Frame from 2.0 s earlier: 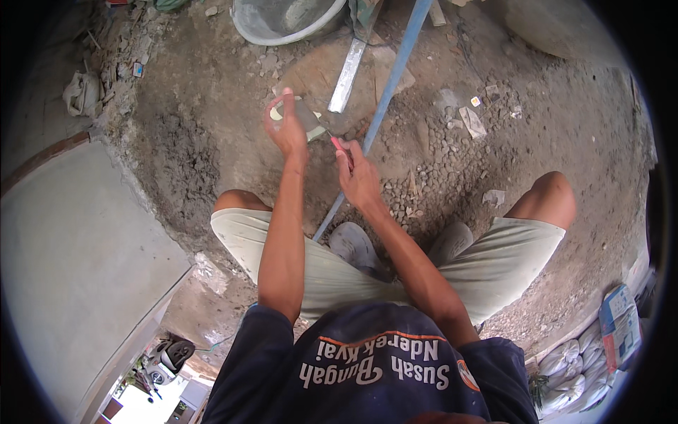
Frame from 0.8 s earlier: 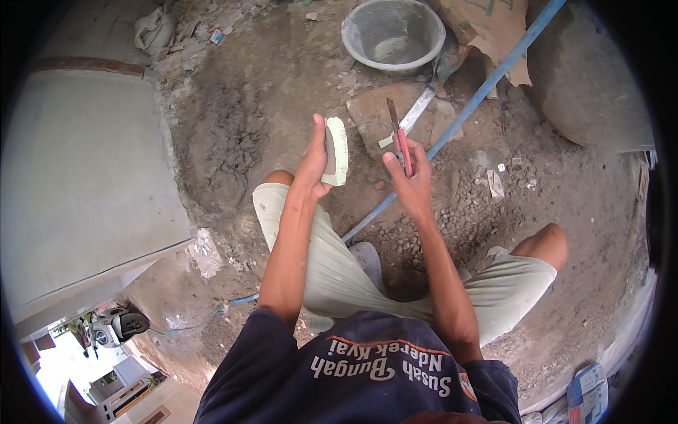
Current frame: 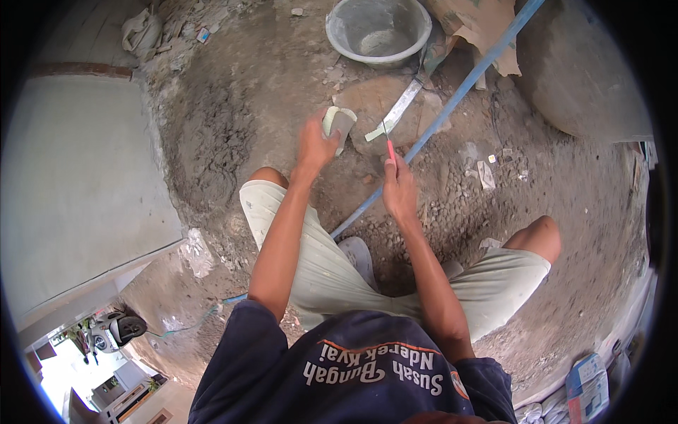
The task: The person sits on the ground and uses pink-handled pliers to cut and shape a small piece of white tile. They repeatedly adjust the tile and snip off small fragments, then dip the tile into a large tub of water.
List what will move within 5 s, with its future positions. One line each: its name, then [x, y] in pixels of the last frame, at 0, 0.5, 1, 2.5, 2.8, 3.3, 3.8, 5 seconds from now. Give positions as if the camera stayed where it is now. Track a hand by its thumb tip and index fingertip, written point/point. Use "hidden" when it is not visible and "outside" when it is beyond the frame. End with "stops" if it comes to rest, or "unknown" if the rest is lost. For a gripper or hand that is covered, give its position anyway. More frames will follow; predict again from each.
gray foam pad with pale green edges: [340, 127] [354, 145] [357, 141] [354, 136] stops
pink utility knife: [391, 149] [377, 151] [365, 152] [366, 147] [362, 140] [364, 149] [364, 145] [364, 137]
left hand: [342, 129]/[331, 112] [349, 127]/[347, 121] [348, 128]/[349, 133] [350, 128]/[349, 136] [347, 126]/[348, 136] [346, 127]/[346, 135] [344, 126]/[344, 137] [349, 123]/[348, 133]
right hand: [391, 158]/[393, 150] [380, 164]/[383, 155] [371, 166]/[372, 160] [370, 159]/[371, 156] [367, 154]/[369, 151] [370, 159]/[371, 157] [369, 153]/[370, 151] [370, 150]/[371, 149]

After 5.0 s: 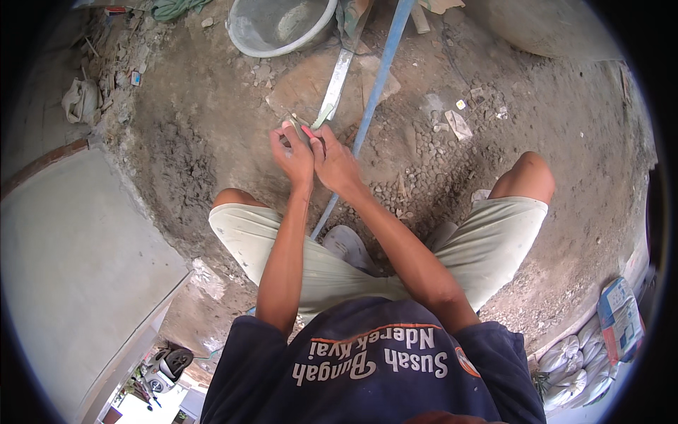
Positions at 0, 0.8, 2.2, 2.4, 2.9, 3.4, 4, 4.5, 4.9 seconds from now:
gray foam pad with pale green edges: [298, 130] [298, 128] [304, 139] [305, 133] [302, 140] [299, 140] [302, 139] [285, 144] [289, 138]
pink utility knife: [307, 131] [310, 129] [320, 143] [317, 133] [315, 138] [317, 138] [318, 135] [299, 133] [303, 76]
curved pale green foam strip: hidden hidden hidden hidden hidden [309, 108] [320, 101] [302, 103] [303, 71]
left hand: [287, 123]/[292, 132] [288, 121]/[294, 130] [287, 122]/[292, 130] [288, 120]/[295, 130] [287, 123]/[289, 129] [290, 129]/[285, 131] [294, 129]/[288, 130] [268, 140]/[271, 135] [267, 128]/[274, 121]
right hand: [318, 144]/[320, 140] [318, 140]/[321, 137] [326, 152]/[328, 149] [323, 144]/[326, 142] [321, 146]/[325, 143] [324, 147]/[327, 142] [323, 144]/[326, 141] [306, 141]/[309, 135] [281, 106]/[297, 106]

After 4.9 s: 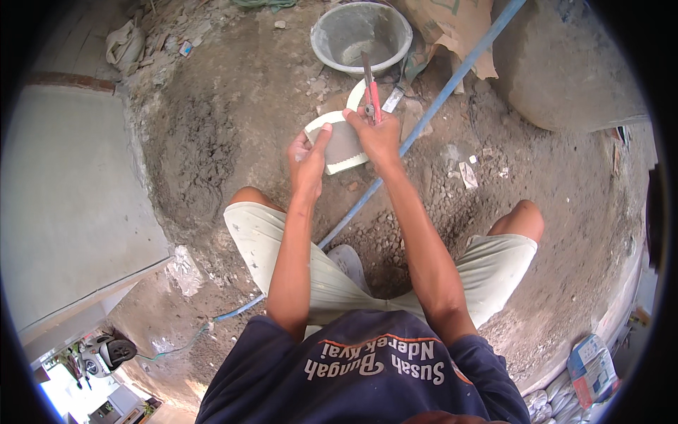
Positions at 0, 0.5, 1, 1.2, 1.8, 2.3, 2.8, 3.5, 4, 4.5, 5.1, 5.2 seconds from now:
gray foam pad with pale green edges: [338, 142] [339, 157] [358, 160] [338, 150] [337, 126] [357, 152] [374, 145] [374, 160] [335, 137] [330, 151] [327, 146] [323, 144]
pink utility knife: [372, 93] [420, 53] [389, 56] [401, 86] [369, 127] [342, 116] [342, 116] [342, 116] [342, 116] [351, 110] [348, 159] [348, 162]
curved pale green foam strip: [356, 94] [405, 49] [327, 108] [301, 133] stops
left hand: [325, 126]/[328, 125] [327, 139]/[341, 141] [340, 133]/[357, 138] [320, 126]/[347, 128] [312, 126]/[326, 118] [330, 112]/[349, 132] [310, 108]/[343, 122] [282, 112]/[312, 100] [330, 137]/[319, 131] [324, 139]/[312, 137] [325, 131]/[321, 134] [320, 126]/[315, 128]
right hand: [345, 111]/[354, 118] [382, 63]/[387, 69] [363, 70]/[379, 71] [393, 101]/[395, 99] [362, 130]/[361, 120] [358, 164]/[360, 149] [378, 150]/[381, 136] [379, 160]/[382, 147] [374, 136]/[381, 124] [361, 122]/[365, 113] [353, 174]/[356, 164] [355, 175]/[356, 166]

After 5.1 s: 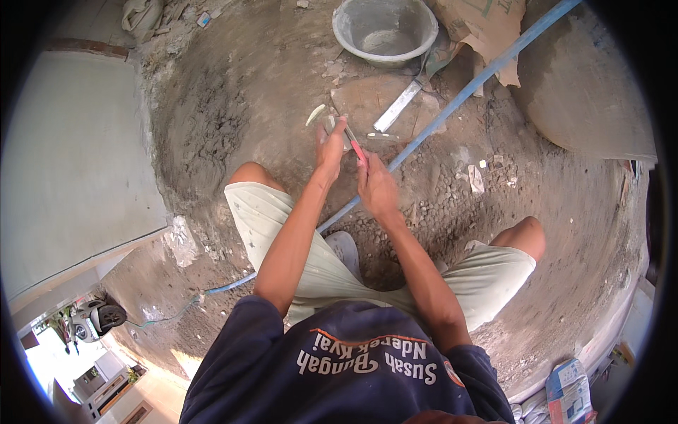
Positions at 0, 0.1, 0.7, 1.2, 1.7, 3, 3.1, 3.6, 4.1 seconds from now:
left hand: [336, 116]/[332, 119] [332, 111]/[327, 111] [319, 105]/[325, 106] [319, 106]/[324, 107] [321, 104]/[323, 107] [319, 104]/[318, 106] [320, 103]/[320, 105] [319, 104]/[321, 106] [319, 103]/[328, 105]
right hand: [361, 163]/[364, 154] [362, 164]/[365, 156] [361, 173]/[363, 167] [357, 172]/[360, 169] [360, 172]/[362, 169] [357, 167]/[359, 165] stops

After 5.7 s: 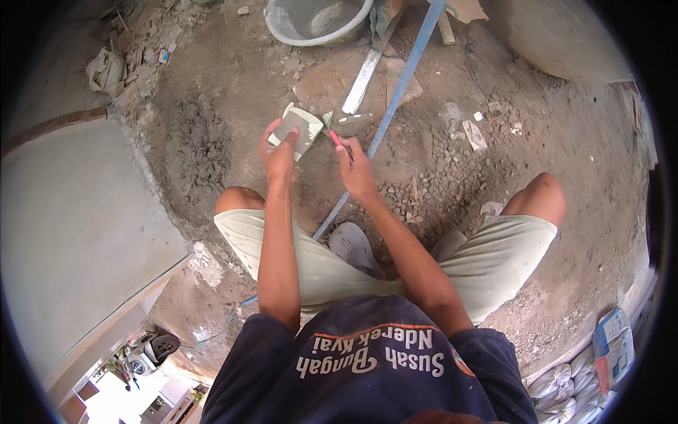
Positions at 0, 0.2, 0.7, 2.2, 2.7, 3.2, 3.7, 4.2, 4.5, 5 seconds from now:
gray foam pad with pale green edges: [298, 130] [280, 130] [323, 141] [318, 147] [326, 148] [329, 145] [317, 135] [329, 139] [323, 133] [330, 115]
pink utility knife: [335, 138] [338, 136] [340, 141] [370, 126] [372, 89] [350, 101] [378, 67] [359, 66] [373, 69] [395, 75]
left hand: [292, 125]/[277, 120] [277, 124]/[260, 120] [318, 125]/[307, 124] [314, 130]/[314, 124] [321, 128]/[325, 120] [327, 126]/[328, 118] [301, 110]/[323, 111] [321, 116]/[332, 111] [313, 112]/[321, 105] [317, 118]/[297, 98]
right hand: [339, 149]/[341, 144] [345, 143]/[347, 139] [347, 151]/[351, 142] [350, 145]/[359, 136] [353, 114]/[356, 119] [355, 122]/[362, 116] [355, 94]/[360, 103] [341, 95]/[351, 103] [350, 97]/[356, 105] [369, 98]/[370, 96]

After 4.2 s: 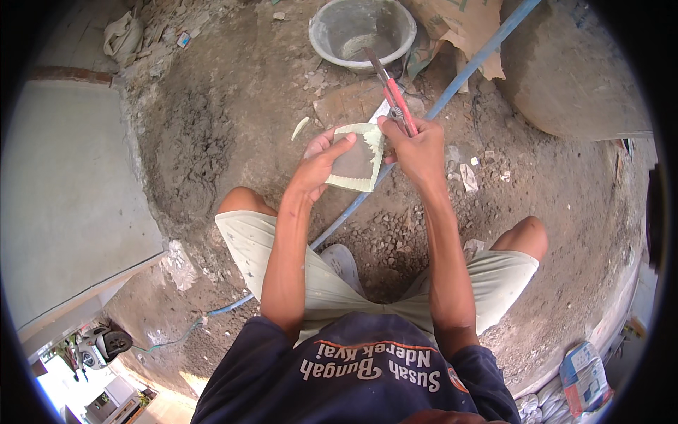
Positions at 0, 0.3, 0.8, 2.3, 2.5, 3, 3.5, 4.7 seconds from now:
gray foam pad with pale green edges: [356, 157] [350, 151] [365, 135] [352, 163] [343, 150] [305, 153] [293, 150] [250, 131]
pink utility knife: [396, 98] [409, 104] [424, 113] [406, 127] [381, 131] [356, 98] [363, 103] [363, 103]
left hand: [353, 134]/[360, 132] [347, 129]/[352, 124] [353, 134]/[338, 111] [310, 116]/[341, 139] [300, 106]/[320, 126] [263, 110]/[269, 114] [245, 113]/[254, 116] [212, 144]/[239, 120]
right hand: [381, 120]/[383, 129] [389, 123]/[389, 132] [404, 128]/[402, 126] [373, 144]/[370, 154] [375, 146]/[380, 141] [367, 139]/[360, 121] [355, 144]/[355, 137] [200, 106]/[207, 65]

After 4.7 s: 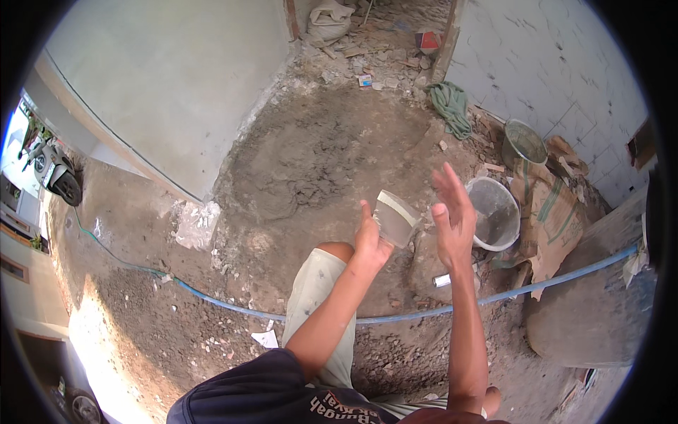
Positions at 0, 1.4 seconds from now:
gray foam pad with pale green edges: [395, 218] [494, 309]
left hand: [366, 198]/[393, 202] [471, 317]/[478, 292]
right hand: [432, 194]/[444, 170] [508, 304]/[493, 299]

